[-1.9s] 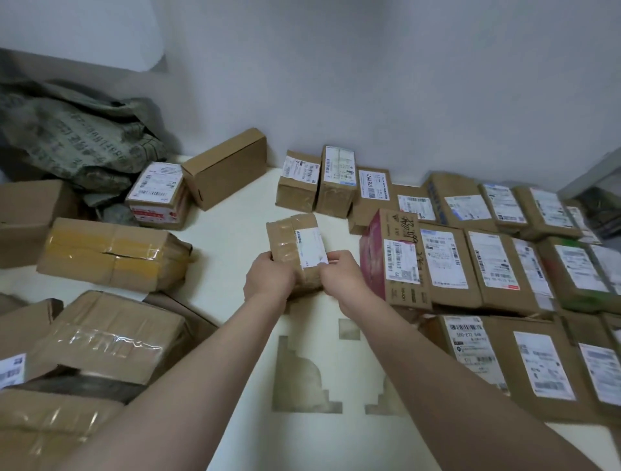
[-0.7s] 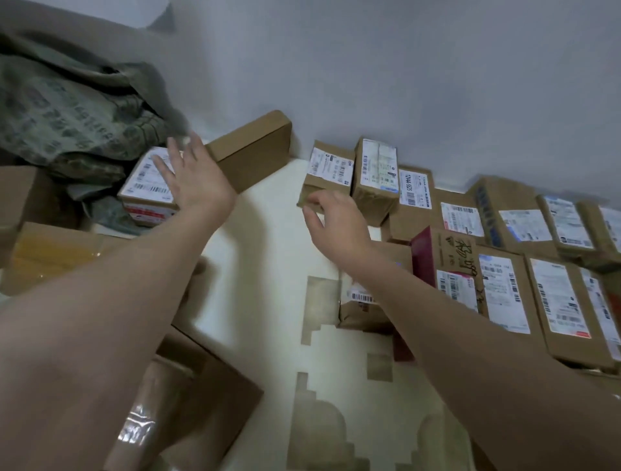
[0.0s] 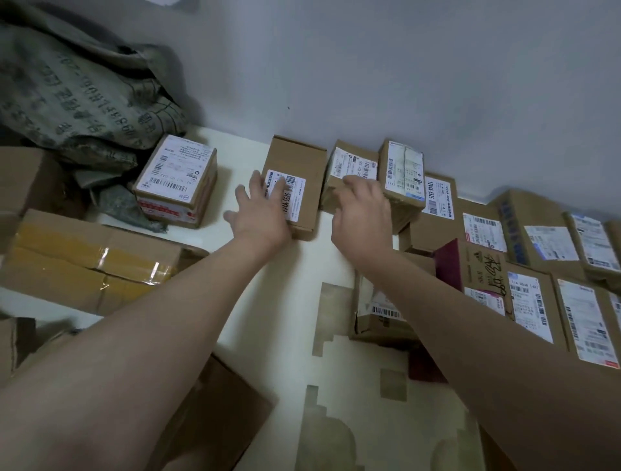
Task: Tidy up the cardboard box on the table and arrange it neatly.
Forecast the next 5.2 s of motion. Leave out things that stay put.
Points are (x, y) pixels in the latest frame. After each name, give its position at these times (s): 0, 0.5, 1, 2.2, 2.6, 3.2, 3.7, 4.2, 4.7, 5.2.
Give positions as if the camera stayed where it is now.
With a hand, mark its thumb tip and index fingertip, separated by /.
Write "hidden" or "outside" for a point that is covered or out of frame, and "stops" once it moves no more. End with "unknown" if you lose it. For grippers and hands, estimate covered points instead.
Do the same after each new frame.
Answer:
small box with red-printed tape: (177, 180) (218, 165) (244, 151) (244, 160) stops
clear-taped box with blue-striped label: (136, 452) (136, 452) (136, 452) (274, 453) (262, 312) (272, 447) outside (385, 442) (390, 412) (390, 412)
long flat mailer box with numbered label: (221, 420) (221, 420) (221, 420) outside outside outside outside outside (467, 445) (467, 445)
box with yellow tape: (97, 264) (97, 264) (97, 264) (97, 264) (97, 264) (97, 264) (97, 264) (97, 264) (97, 264) (149, 299)
left hand: (281, 219)/(276, 174) (220, 185)/(211, 170) (254, 184)/(242, 149) (251, 470)/(271, 337) (268, 343)/(203, 261) outside/(221, 433) outside outside/(354, 456) (118, 376)/(29, 332) (3, 234)/(52, 243)
right hand: (344, 211)/(339, 193) (332, 228)/(332, 181) (330, 236)/(340, 184) outside/(332, 393) outside outside outside outside (241, 436)/(266, 367) (167, 259)/(224, 243)

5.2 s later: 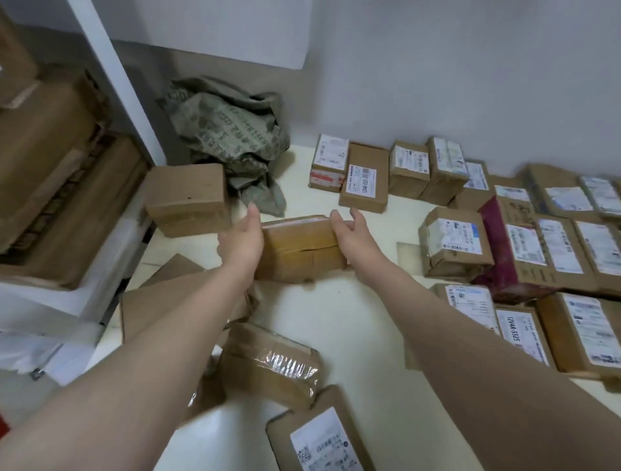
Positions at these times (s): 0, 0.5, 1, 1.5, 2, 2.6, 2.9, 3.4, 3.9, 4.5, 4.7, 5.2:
box with yellow tape: (299, 249) (357, 262) (402, 233) stops
brown box marked 1650: (188, 198) (188, 198) (188, 198) (188, 196) (275, 207) (314, 235) (334, 234) (349, 233) stops
clear-taped box marked 2280: (272, 365) (272, 365) (272, 365) (272, 365) (272, 365) (272, 365) (272, 365) (272, 365) (272, 365) (289, 352) (305, 333) (313, 323)
shallow box with large QR label: (320, 437) (320, 437) (320, 437) (320, 437) (320, 437) (320, 437) (320, 437) (320, 437) (320, 437) (333, 427) (387, 380) (398, 370)
left hand: (249, 201)/(249, 214) (339, 262)/(319, 239) (335, 229)/(319, 210) (168, 193)/(143, 193) (203, 197)/(230, 213) (277, 220)/(282, 223) (313, 212)/(291, 196) (301, 254)/(288, 231) (321, 410)/(317, 320) (304, 378)/(310, 329) (308, 359)/(318, 314) (323, 366)/(308, 330)
right hand: (332, 209)/(348, 205) (392, 254)/(422, 243) (360, 237)/(368, 219) (213, 200)/(228, 188) (319, 191)/(303, 213) (354, 242)/(351, 250) (359, 230)/(368, 224) (349, 264)/(350, 227) (344, 352)/(353, 315) (331, 468)/(381, 388) (367, 410)/(421, 369) (372, 412)/(425, 380)

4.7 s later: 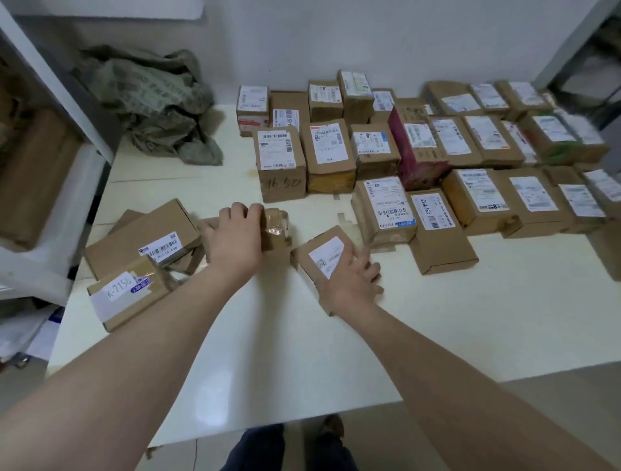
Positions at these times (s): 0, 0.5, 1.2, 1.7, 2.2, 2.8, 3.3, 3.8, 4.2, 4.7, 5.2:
clear-taped box marked 2280: (250, 236) (258, 230) (275, 222) (278, 217) stops
shallow box with large QR label: (330, 264) (341, 257) (332, 226) stops
small box marked K-7156: (129, 292) (129, 292) (129, 292) (137, 306) (289, 330) (230, 281) (223, 230) (226, 209) stops
wide flat box with barcode label at its edge: (143, 241) (143, 241) (143, 241) (143, 241) (143, 241) (143, 241) (141, 223) (110, 224) (96, 241) (171, 289) (334, 323)
thin printed cardboard box with wraparound label: (129, 219) (129, 219) (129, 219) (129, 219) (129, 219) (129, 219) (129, 219) (174, 237) (164, 258) (250, 301) (397, 313)
left hand: (254, 251)/(255, 213) (269, 256)/(251, 232) (255, 253)/(276, 235) (172, 279)/(137, 263) (314, 313)/(295, 292) (188, 260)/(157, 236) (151, 271)/(131, 218) (149, 248)/(88, 228) (136, 266)/(71, 250) (221, 298)/(158, 309) (371, 347)/(312, 333)
right hand: (312, 281)/(349, 242) (319, 286)/(358, 252) (346, 259)/(349, 237) (268, 280)/(262, 261) (296, 291)/(294, 312) (242, 278)/(256, 255) (195, 266)/(214, 244) (172, 250)/(175, 225) (154, 282)/(169, 246) (266, 335)/(271, 294) (401, 362)/(432, 330)

